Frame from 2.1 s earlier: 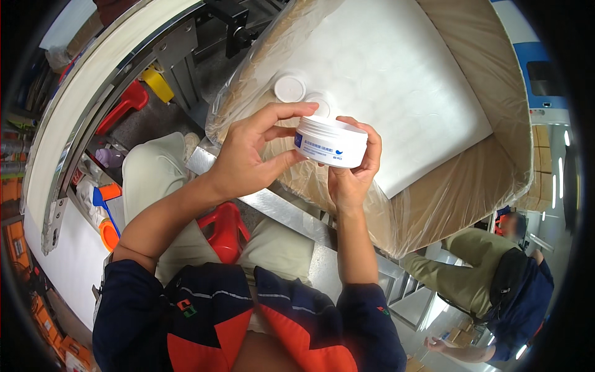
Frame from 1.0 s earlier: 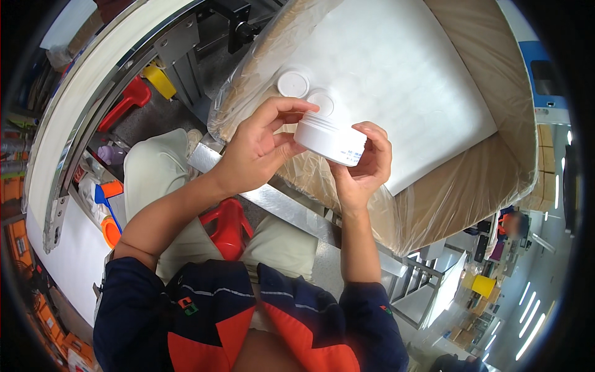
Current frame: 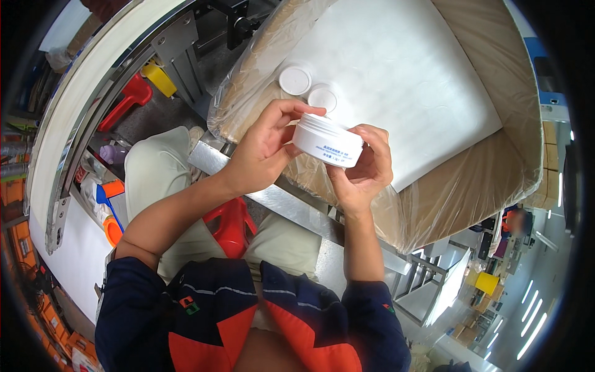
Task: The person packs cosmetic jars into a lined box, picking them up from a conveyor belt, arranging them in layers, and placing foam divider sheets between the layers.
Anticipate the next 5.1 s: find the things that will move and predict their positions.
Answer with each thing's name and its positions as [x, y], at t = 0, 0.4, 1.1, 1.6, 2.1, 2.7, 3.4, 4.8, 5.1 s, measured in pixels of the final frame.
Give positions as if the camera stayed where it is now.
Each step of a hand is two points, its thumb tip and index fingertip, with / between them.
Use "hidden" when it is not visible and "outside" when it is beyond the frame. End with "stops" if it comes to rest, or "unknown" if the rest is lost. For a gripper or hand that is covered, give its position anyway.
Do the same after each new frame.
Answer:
white cosmetic jar with blue label: [327, 140] [326, 142] [325, 143] [352, 109] [349, 120] [339, 112] stops
right hand: [328, 160]/[351, 130] [327, 161]/[350, 131] [326, 162]/[348, 130] [354, 111]/[369, 106] [354, 123]/[366, 118] [344, 121]/[354, 110] outside/[267, 327] outside outside

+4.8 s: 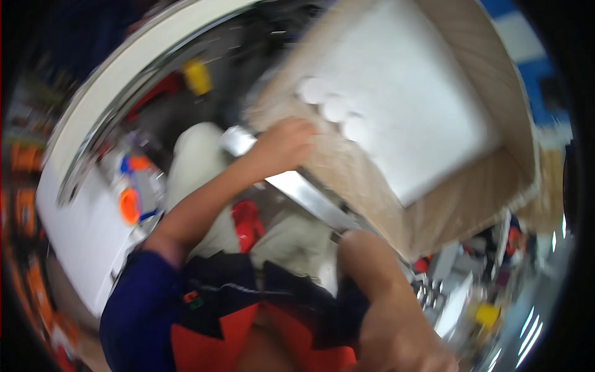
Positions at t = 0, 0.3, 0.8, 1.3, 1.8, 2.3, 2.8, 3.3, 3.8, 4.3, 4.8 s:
white cosmetic jar with blue label: hidden hidden hidden hidden hidden hidden [158, 127] [212, 80] [260, 57] [362, 103] [398, 145]
white cosmetic jar with blue label: hidden hidden hidden hidden hidden hidden [206, 85] [206, 85] [206, 85] [259, 76] [299, 122]
left hand: [308, 148]/[314, 135] [288, 150]/[291, 140] [301, 155]/[306, 138] [297, 145]/[306, 135] [190, 144]/[195, 139] [162, 241]/[169, 240] [148, 269]/[146, 261] [156, 265]/[158, 259] [209, 92]/[199, 69] [253, 80]/[256, 72] [296, 108]/[311, 103]
right hand: outside [452, 299]/[406, 303] [394, 331]/[372, 312] outside/[306, 338] [304, 362]/[287, 356] [300, 351]/[283, 340] outside [206, 99]/[217, 66] [264, 65]/[262, 46] [357, 107]/[359, 86] [391, 148]/[405, 141]

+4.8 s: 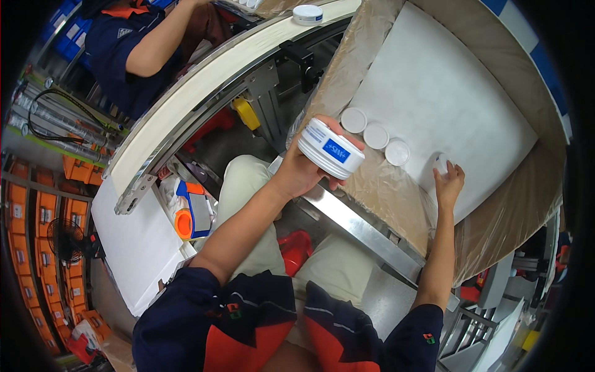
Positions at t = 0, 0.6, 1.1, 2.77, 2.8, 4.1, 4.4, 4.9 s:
white cosmetic jar with blue label: [442, 165] [421, 159] [437, 176] stops
white cosmetic jar with blue label: [331, 149] [337, 151] [437, 165] [453, 194] stops
white cosmetic jar with blue label: [308, 15] [308, 15] [308, 15] [322, 131] [324, 133] [441, 157] [452, 207] hidden
white cosmetic jar with blue label: hidden hidden hidden hidden hidden hidden [382, 59] [375, 136]
left hand: [323, 135]/[340, 130] [341, 153]/[338, 133] [356, 177]/[363, 141] [325, 160]/[277, 104] [325, 163]/[280, 107] [241, 112]/[281, 103] [232, 100]/[274, 85] [296, 126]/[308, 109]
right hand: [436, 169]/[448, 160] [412, 170]/[433, 147] [423, 164]/[448, 157] [324, 160]/[340, 120] [327, 160]/[342, 122] [443, 163]/[453, 148] [456, 205]/[465, 196] [369, 133]/[365, 108]

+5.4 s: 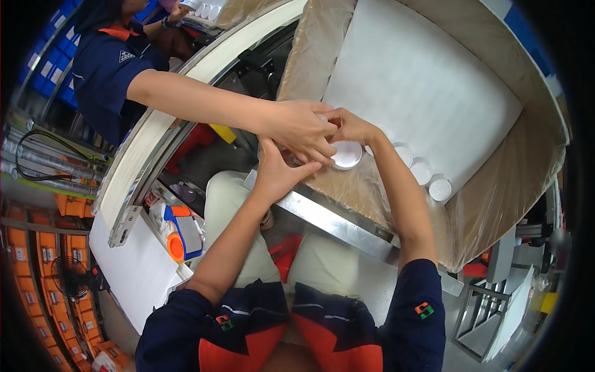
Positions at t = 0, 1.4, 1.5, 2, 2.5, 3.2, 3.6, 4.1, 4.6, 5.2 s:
white cosmetic jar with blue label: hidden [464, 160] [468, 168] [458, 177] stops
white cosmetic jar with blue label: hidden [473, 192] [479, 195] [464, 195] [400, 121] [414, 138] [421, 147] stops
white cosmetic jar with blue label: [346, 153] [464, 212] [468, 210] [463, 215] [424, 211] [442, 149] [440, 161] stops
white cosmetic jar with blue label: hidden hidden hidden hidden hidden hidden hidden hidden [240, 94] [272, 125]
white cosmetic jar with blue label: hidden hidden hidden hidden hidden hidden hidden hidden [218, 32] [296, 83]
left hand: [317, 165]/[275, 126] [453, 174]/[465, 149] [458, 184]/[468, 159] [464, 167]/[457, 156] [404, 140]/[403, 104] [413, 156]/[417, 124] [420, 165]/[425, 133] [392, 166]/[403, 139] [161, 125]/[194, 96] [276, 121]/[273, 99]
right hand: [325, 144]/[312, 133] [480, 190]/[491, 179] [485, 194]/[496, 185] [473, 194]/[485, 182] [417, 198]/[426, 186] [429, 162]/[433, 145] [440, 177]/[442, 160] [445, 189]/[446, 189] [301, 139]/[336, 55] [280, 112]/[273, 46]

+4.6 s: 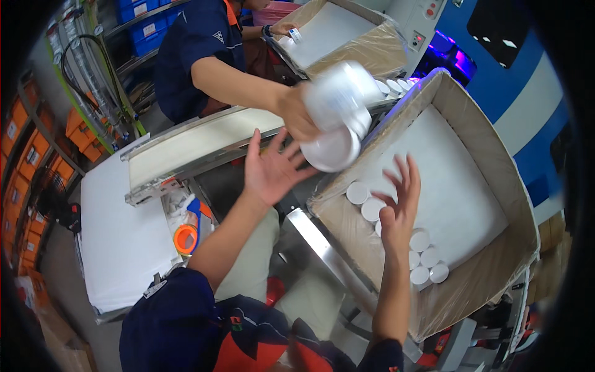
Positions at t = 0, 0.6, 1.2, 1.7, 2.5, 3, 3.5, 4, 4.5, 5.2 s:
white cosmetic jar with blue label: [330, 147] [338, 181] [335, 203] [332, 219] [365, 206] [393, 181] [393, 205] stops
white cosmetic jar with blue label: hidden [345, 140] [365, 168] [365, 185] [392, 214] [407, 214] [410, 220] stops
white cosmetic jar with blue label: [340, 93] [368, 160] [348, 194] [342, 199] [367, 234] [392, 237] [396, 244] [408, 215] [398, 203] [383, 187]
white cosmetic jar with blue label: hidden hidden hidden hidden hidden hidden hidden [284, 87] [284, 87] [366, 218]
white cosmetic jar with blue label: hidden hidden hidden hidden hidden hidden hidden [300, 50] [300, 50] [380, 198]
left hand: [255, 130]/[293, 126] [344, 181]/[346, 163] [342, 188]/[345, 182] [346, 197]/[344, 195] [367, 199]/[371, 202] [397, 191]/[401, 176] [393, 212]/[402, 197] [408, 232]/[410, 204] [380, 189]/[377, 176] [359, 179]/[373, 188]
right hand: [375, 202]/[411, 159] [354, 176]/[379, 132] [358, 188]/[373, 162] [355, 209]/[359, 191] [383, 219]/[381, 214] [400, 217]/[399, 220] [408, 226]/[420, 218] [405, 213]/[396, 210] [382, 204]/[412, 165] [372, 218]/[375, 179]

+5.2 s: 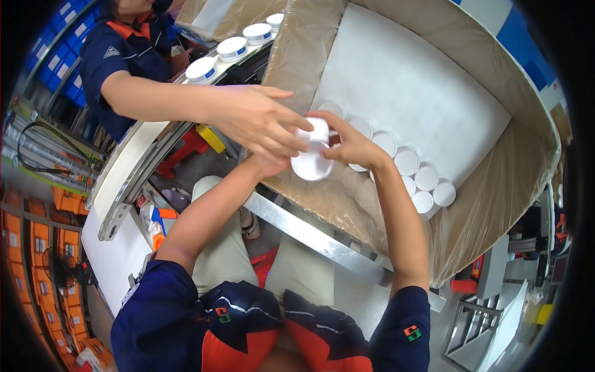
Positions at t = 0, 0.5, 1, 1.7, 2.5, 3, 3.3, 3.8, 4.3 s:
white cosmetic jar with blue label: [311, 162] [338, 84] [333, 86] [326, 89] stops
white cosmetic jar with blue label: [313, 132] [351, 191] [361, 92] [355, 97] [348, 102] stops
white cosmetic jar with blue label: [202, 70] [202, 70] [202, 70] [193, 68] [222, 155] [290, 163] [279, 171] [283, 175] [415, 160]
white cosmetic jar with blue label: hidden [234, 46] [234, 46] [234, 46] [234, 46] [208, 69] [218, 107] [232, 143] [396, 121]
white cosmetic jar with blue label: hidden [252, 35] [252, 35] [252, 35] [252, 35] [252, 35] [252, 35] [252, 35] [208, 68]
left hand: [287, 120]/[313, 124] [340, 101]/[341, 71] [338, 110]/[331, 75] [199, 64]/[180, 56] [196, 179]/[207, 136] [215, 76]/[194, 55] [193, 116]/[203, 89] [205, 164]/[216, 124] [223, 63]/[188, 43]
right hand: [320, 159]/[309, 112] [349, 207]/[354, 183] [351, 100]/[363, 78] [299, 115]/[309, 82] [243, 175]/[217, 127] [290, 153]/[280, 129] [251, 171]/[256, 116] [261, 171]/[250, 127] [407, 126]/[411, 116]

